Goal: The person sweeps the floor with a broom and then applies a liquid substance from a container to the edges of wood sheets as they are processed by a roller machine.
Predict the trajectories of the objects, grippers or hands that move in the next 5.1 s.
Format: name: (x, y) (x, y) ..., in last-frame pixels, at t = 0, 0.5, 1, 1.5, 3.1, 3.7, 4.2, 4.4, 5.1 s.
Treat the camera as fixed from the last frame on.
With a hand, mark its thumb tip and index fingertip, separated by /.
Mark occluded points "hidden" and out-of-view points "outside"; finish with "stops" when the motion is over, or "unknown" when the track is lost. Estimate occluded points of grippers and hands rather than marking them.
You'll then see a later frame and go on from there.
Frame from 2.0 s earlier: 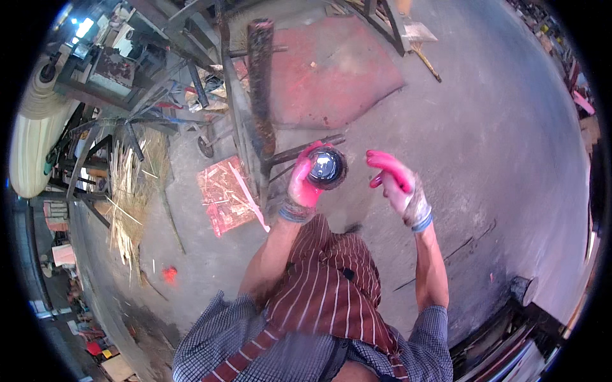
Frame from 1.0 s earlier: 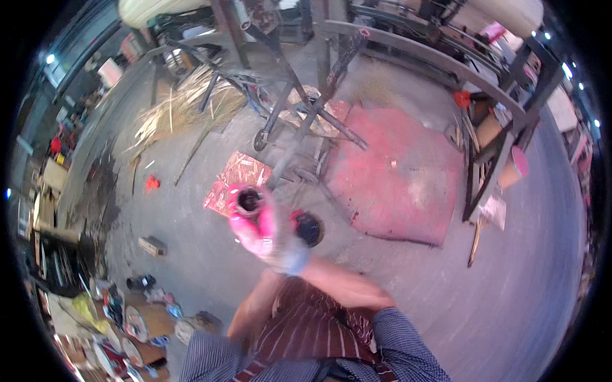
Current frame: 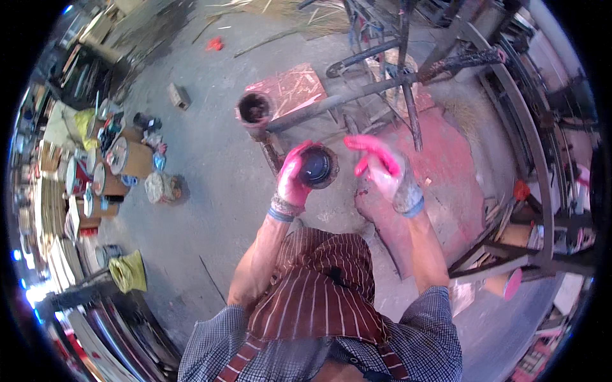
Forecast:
small dark round cup: (318, 166) (361, 173) (380, 159) (359, 164) (378, 180) (379, 173) (390, 198) (385, 186) (397, 159)
left hand: (297, 159)/(311, 143) (347, 167)/(350, 157) (362, 157)/(363, 148) (346, 164)/(344, 155) (369, 187)/(359, 175) (370, 177)/(361, 165) (380, 211)/(374, 195) (373, 195)/(370, 177) (390, 163)/(380, 153)
right hand: (366, 161)/(352, 144) (374, 184)/(364, 175) (464, 50)/(468, 45) (409, 62)/(408, 66) (426, 44)/(419, 36) (434, 44)/(435, 28) (391, 67)/(385, 59) (371, 71)/(372, 60) (419, 168)/(409, 164)

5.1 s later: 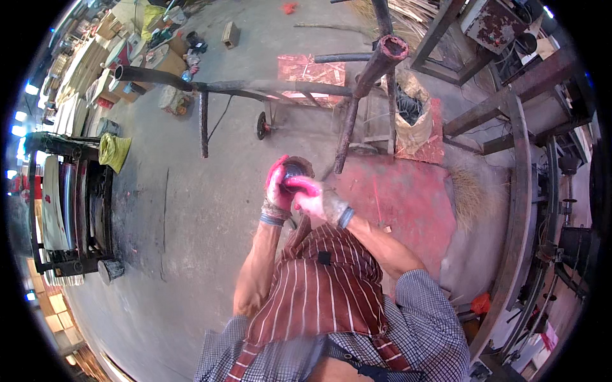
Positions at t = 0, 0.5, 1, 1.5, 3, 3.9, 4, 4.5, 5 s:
small dark round cup: (295, 173) (280, 173) (270, 184) (275, 183) (305, 144) (282, 168) (279, 170) (259, 171) (179, 197)
left hand: (278, 168)/(287, 158) (261, 170)/(273, 159) (252, 178)/(265, 170) (255, 176)/(269, 167) (282, 134)/(300, 127) (264, 163)/(272, 150) (265, 163)/(272, 150) (242, 173)/(248, 160) (170, 200)/(174, 187)
right hand: (298, 192)/(290, 181) (363, 66)/(384, 60) (333, 159)/(353, 146) (343, 146)/(359, 138) (345, 139)/(344, 123) (379, 48)/(369, 58) (383, 51)/(374, 61) (367, 84)/(374, 78) (267, 143)/(271, 138)

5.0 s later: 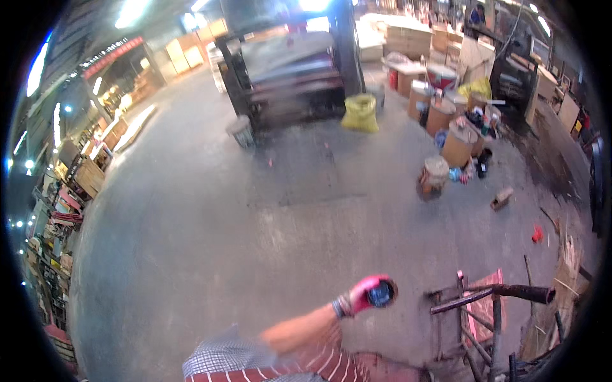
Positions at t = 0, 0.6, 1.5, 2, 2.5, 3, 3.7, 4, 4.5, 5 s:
small dark round cup: (382, 292) (333, 192) (316, 104) (300, 95) (295, 88) (291, 84) (290, 91) stops
left hand: (376, 283)/(389, 279) (320, 184)/(330, 184) (307, 102)/(312, 102) (292, 95)/(295, 94) (290, 87)/(291, 88) (286, 83)/(288, 84) (284, 91)/(286, 91) stops
right hand: (436, 331)/(439, 331) (420, 223)/(422, 220) (315, 39)/(314, 33) (295, 23)/(296, 17) (274, 14)/(272, 12) (280, 31)/(278, 29) (280, 23)/(277, 24) (284, 26)/(283, 25) (286, 39)/(284, 40) (293, 67)/(289, 71)

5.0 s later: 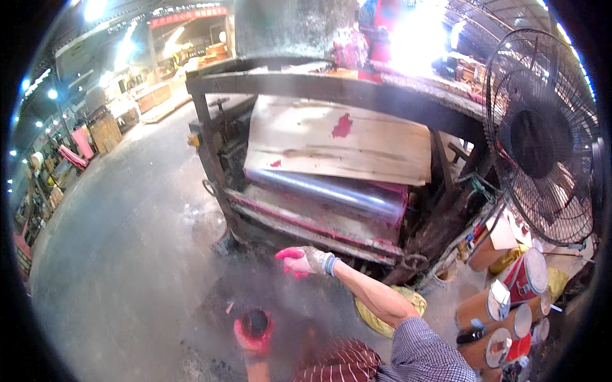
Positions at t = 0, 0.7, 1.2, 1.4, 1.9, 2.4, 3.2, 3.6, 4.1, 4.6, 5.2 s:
small dark round cup: (254, 323) (291, 331) (340, 360) (346, 360) (326, 364) (319, 371) outside outside outside outside hidden
left hand: (233, 321)/(247, 310) (268, 331)/(287, 320) (320, 358)/(338, 348) (329, 358)/(345, 347) (305, 360)/(326, 353) (299, 366)/(319, 358) outside/(394, 380) outside outside outside unknown
right hand: (286, 261)/(279, 256) (327, 305)/(315, 294) (392, 341)/(379, 332) (406, 344)/(395, 334) (383, 363)/(372, 352) outside/(359, 373) outside outside outside outside unknown

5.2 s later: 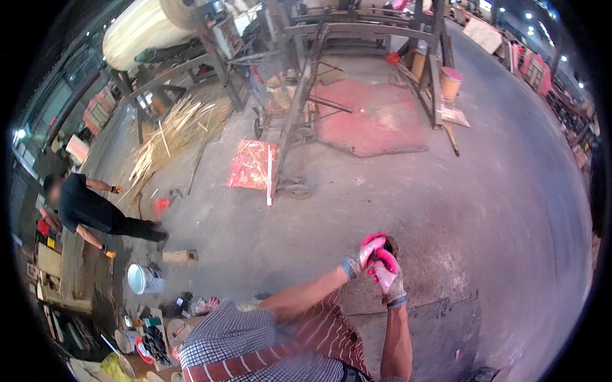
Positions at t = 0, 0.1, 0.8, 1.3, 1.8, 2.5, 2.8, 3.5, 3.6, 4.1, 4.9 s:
small dark round cup: (387, 247) (382, 225) (340, 135) (337, 104) (335, 92) (350, 86) (346, 82) (348, 91) stops
left hand: (382, 240)/(386, 235) (373, 217)/(380, 218) (328, 132)/(338, 128) (324, 102)/(330, 100) (324, 90)/(326, 91) (345, 86)/(340, 90) (341, 81)/(336, 85) (343, 92)/(336, 94) stops
right hand: (377, 262)/(376, 252) (376, 238)/(373, 229) (357, 114)/(348, 113) (347, 74)/(341, 73) (340, 69)/(337, 67) (319, 75)/(315, 70) (337, 84)/(332, 78) (305, 78)/(305, 82) (307, 78)/(307, 83) (324, 79)/(324, 84) (324, 82)/(324, 88)

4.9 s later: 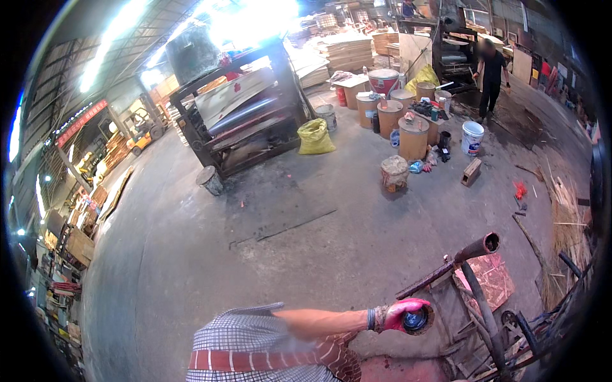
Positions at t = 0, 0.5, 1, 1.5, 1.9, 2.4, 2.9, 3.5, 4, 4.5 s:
small dark round cup: (416, 319) (422, 322) (418, 329) (408, 320) (415, 327) (425, 333) (426, 374) (423, 364) (405, 368) (399, 366)
left hand: (419, 304)/(430, 304) (423, 307)/(434, 308) (426, 317)/(437, 317) (411, 300)/(425, 309) (419, 311)/(433, 316) (418, 317)/(441, 315) (422, 373)/(439, 351) (428, 356)/(439, 352) (408, 358)/(419, 350) (394, 357)/(406, 347)
right hand: (461, 366)/(456, 359) (464, 364)/(461, 357) outside (451, 380)/outside outside outside outside/(422, 380) outside (502, 361)/(511, 356) unknown

